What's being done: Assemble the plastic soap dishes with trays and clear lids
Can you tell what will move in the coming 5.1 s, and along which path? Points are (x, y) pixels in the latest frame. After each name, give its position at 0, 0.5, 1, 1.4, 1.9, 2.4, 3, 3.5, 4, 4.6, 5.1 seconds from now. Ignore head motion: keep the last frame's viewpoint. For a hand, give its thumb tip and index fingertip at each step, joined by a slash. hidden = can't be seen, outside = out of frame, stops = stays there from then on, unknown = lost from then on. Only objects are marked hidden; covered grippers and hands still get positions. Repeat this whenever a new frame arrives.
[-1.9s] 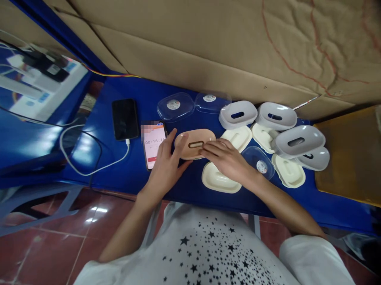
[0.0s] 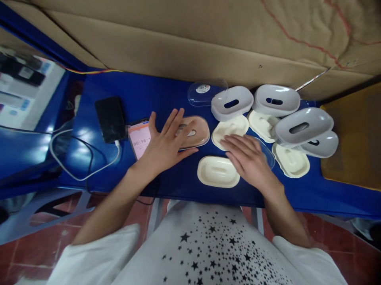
gray soap dish shell: (304, 127) (304, 127) (304, 127) (304, 127) (304, 127) (304, 127) (304, 127) (301, 130) (215, 176) (207, 175) (204, 178)
cream soap tray: (218, 172) (215, 173) (210, 173) (208, 174) (207, 177) (207, 176) (206, 177) (209, 179) (188, 163) hidden hidden
cream soap tray: (230, 131) (227, 134) (226, 136) (220, 155) (225, 145) (226, 141) stops
clear lid with sticker: (190, 131) (183, 130) stops
clear lid with sticker: (267, 155) (267, 155) (267, 155) (267, 155) (267, 155) (261, 168) (256, 171) (258, 177) (258, 177) (258, 177) (262, 175)
left hand: (195, 149)/(196, 125) (204, 186)/(210, 177) (201, 189)/(204, 179) (204, 183)/(203, 168) (199, 188)/(200, 176) (199, 187)/(198, 178) (198, 186)/(200, 174) (200, 192)/(199, 178) (185, 181)/(176, 168) (200, 187)/(192, 168) (196, 190)/(199, 168)
right hand: (230, 156)/(218, 144) (229, 150)/(221, 148) (232, 156)/(224, 150) (222, 174)/(214, 172) (224, 161)/(218, 154) (253, 175)/(264, 156) (258, 182)/(260, 164) (283, 144)/(280, 135) (212, 194)/(201, 192) (205, 191)/(194, 188) (246, 181)/(256, 162)

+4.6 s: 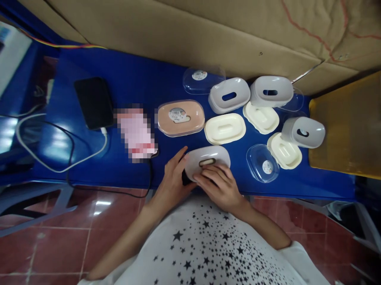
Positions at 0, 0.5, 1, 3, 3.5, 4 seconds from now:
gray soap dish shell: (207, 162) (204, 166) (216, 165) hidden hidden (202, 159)
clear lid with sticker: (263, 163) (261, 160) (212, 164) hidden hidden (203, 158)
left hand: (197, 177)/(190, 156) (193, 180)/(197, 156) (210, 178)/(211, 144) unknown
right hand: (202, 181)/(192, 177) (242, 170)/(253, 150) (216, 181)/(208, 169) unknown

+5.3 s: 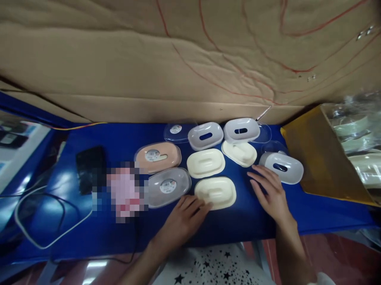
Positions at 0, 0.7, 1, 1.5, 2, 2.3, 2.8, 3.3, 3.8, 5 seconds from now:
gray soap dish shell: (205, 136) (205, 136) (205, 136) (205, 136) (205, 136) (205, 136) (205, 136) (204, 141) (216, 159) (210, 211)
cream soap tray: (215, 192) (214, 194) (214, 204) (215, 196) (206, 204) (205, 202) (207, 202) (209, 202) (211, 201) hidden
left hand: (203, 211)/(212, 206) (204, 212)/(210, 208) (200, 215)/(208, 213) (196, 214)/(203, 210) (198, 218)/(196, 220) (201, 221)/(197, 221) (202, 221)/(201, 216) (200, 221)/(202, 218) (201, 222)/(204, 208) (203, 226)/(205, 208)
right hand: (252, 183)/(246, 175) (232, 192)/(227, 183) (232, 193)/(228, 183) (232, 194)/(225, 187) (242, 190)/(235, 183) (236, 193)/(229, 184) (216, 179)/(210, 169) (216, 150)/(209, 141) (220, 169)/(216, 161) (202, 186)/(191, 174)

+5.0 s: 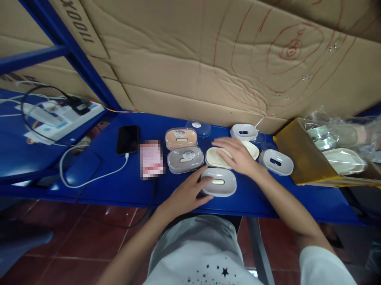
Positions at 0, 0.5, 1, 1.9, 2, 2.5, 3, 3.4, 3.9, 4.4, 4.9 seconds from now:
gray soap dish shell: (218, 182) (218, 180) (218, 184) (215, 135) (213, 131) stops
gray soap dish shell: (244, 132) (244, 132) (244, 132) (244, 132) (244, 132) (244, 132) (241, 135) (223, 176) (218, 180) (219, 181) (220, 185)
cream soap tray: (218, 157) (218, 157) (218, 157) (226, 172) (226, 173) (226, 173) (221, 177) (208, 182) hidden hidden hidden
clear lid with sticker: (198, 127) (213, 129) (218, 183) (216, 132) (213, 129) stops
clear lid with sticker: (260, 138) (260, 138) (260, 138) (260, 138) (260, 138) (260, 138) (260, 138) (260, 138) (253, 135) (244, 155) (223, 196)
left hand: (210, 196)/(214, 181) (209, 196)/(209, 168) (211, 200)/(209, 166) (212, 144)/(212, 126) (211, 139)/(212, 122) (214, 156)/(221, 142) (212, 187)/(216, 182) (209, 191)/(212, 170) (208, 194)/(213, 179) (208, 195)/(209, 170) (210, 198)/(210, 171)
right hand: (216, 154)/(208, 145) (218, 143)/(216, 128) (227, 200)/(221, 183) (244, 190)/(237, 176) (254, 185)/(249, 172) (247, 153)/(243, 146) (241, 143)/(237, 139) (222, 190)/(214, 182) (252, 144)/(244, 138) (258, 147)/(248, 149) (225, 189)/(220, 172)

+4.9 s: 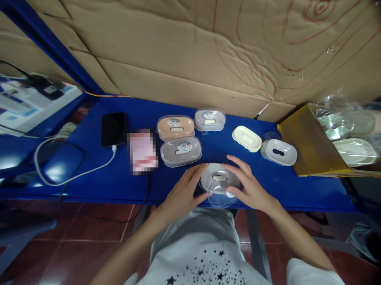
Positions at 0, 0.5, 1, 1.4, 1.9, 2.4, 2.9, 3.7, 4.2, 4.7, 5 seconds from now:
gray soap dish shell: (220, 179) (217, 180) (213, 180) (212, 181) (210, 183) (219, 148) (221, 151) (219, 146) stops
gray soap dish shell: (279, 152) (279, 152) (279, 152) (279, 152) (279, 152) (279, 152) (279, 152) (279, 152) (279, 152) (245, 180) (225, 185)
cream soap tray: (246, 139) (246, 139) (246, 139) (246, 139) (246, 139) (246, 139) (248, 153) (247, 154) (239, 180) (221, 187) hidden
clear lid with sticker: (223, 190) (216, 179) (213, 179) (214, 180) (213, 181) (220, 145) (222, 148) (220, 144) stops
left hand: (209, 192)/(209, 165) (210, 194)/(209, 164) (209, 196)/(214, 170) (208, 196)/(209, 166) (210, 197)/(211, 168) (199, 182)/(200, 166) (216, 178)/(222, 163) (235, 199)/(245, 187) (224, 194)/(231, 188) (217, 198)/(218, 180) (215, 199)/(215, 176)
right hand: (225, 184)/(220, 166) (217, 170)/(213, 161) (216, 174)/(212, 158) (217, 200)/(209, 177) (213, 198)/(207, 178) (226, 155)/(222, 136) (256, 166)/(252, 152) (250, 175)/(252, 162) (256, 199)/(247, 191) (248, 199)/(245, 186) (228, 206)/(221, 192)

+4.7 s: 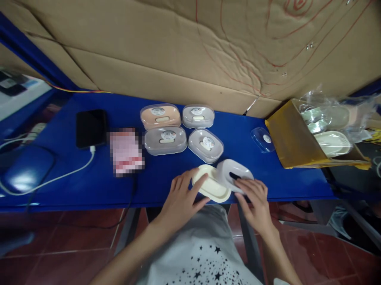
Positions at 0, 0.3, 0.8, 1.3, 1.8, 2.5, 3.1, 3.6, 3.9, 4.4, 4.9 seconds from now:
gray soap dish shell: (166, 140) (166, 140) (166, 140) (166, 140) (166, 140) (166, 140) (166, 140) (166, 140) (171, 140) (192, 142) (193, 142)
gray soap dish shell: (205, 146) (205, 146) (205, 146) (205, 146) (205, 146) (205, 146) (204, 139) (232, 124) (238, 121) stops
gray soap dish shell: (235, 176) (214, 182) (205, 183) (210, 167) (205, 176) (204, 177) (203, 179) (219, 149) (215, 139) (224, 140) (224, 141)
clear lid with sticker: (166, 138) (166, 138) (166, 138) (166, 138) (166, 138) (166, 138) (166, 138) (166, 138) (171, 138) (192, 139) (194, 140)
clear lid with sticker: (207, 143) (207, 143) (207, 143) (207, 143) (207, 143) (207, 143) (205, 137) (233, 122) (239, 118) stops
clear lid with sticker: (263, 140) (263, 140) (262, 140) (245, 169) (206, 174) (207, 175) (204, 176) (219, 147) (215, 137) (224, 138) (224, 139)
left hand: (207, 195)/(208, 177) (205, 197)/(204, 173) (197, 197)/(203, 180) (201, 179)/(205, 154) (202, 192)/(199, 158) (204, 192)/(202, 162) (201, 194)/(204, 171) (213, 166)/(216, 145) (176, 151)/(181, 132) (193, 144)/(195, 134) (195, 138)/(197, 134)
right hand: (238, 194)/(235, 181) (218, 202)/(210, 189) (250, 155)/(257, 142) (241, 180)/(246, 159) (206, 193)/(201, 172) (209, 194)/(203, 176) (214, 167)/(204, 148) (241, 135)/(232, 127) (220, 155)/(215, 139) (225, 146)/(223, 134) (219, 151)/(216, 146)

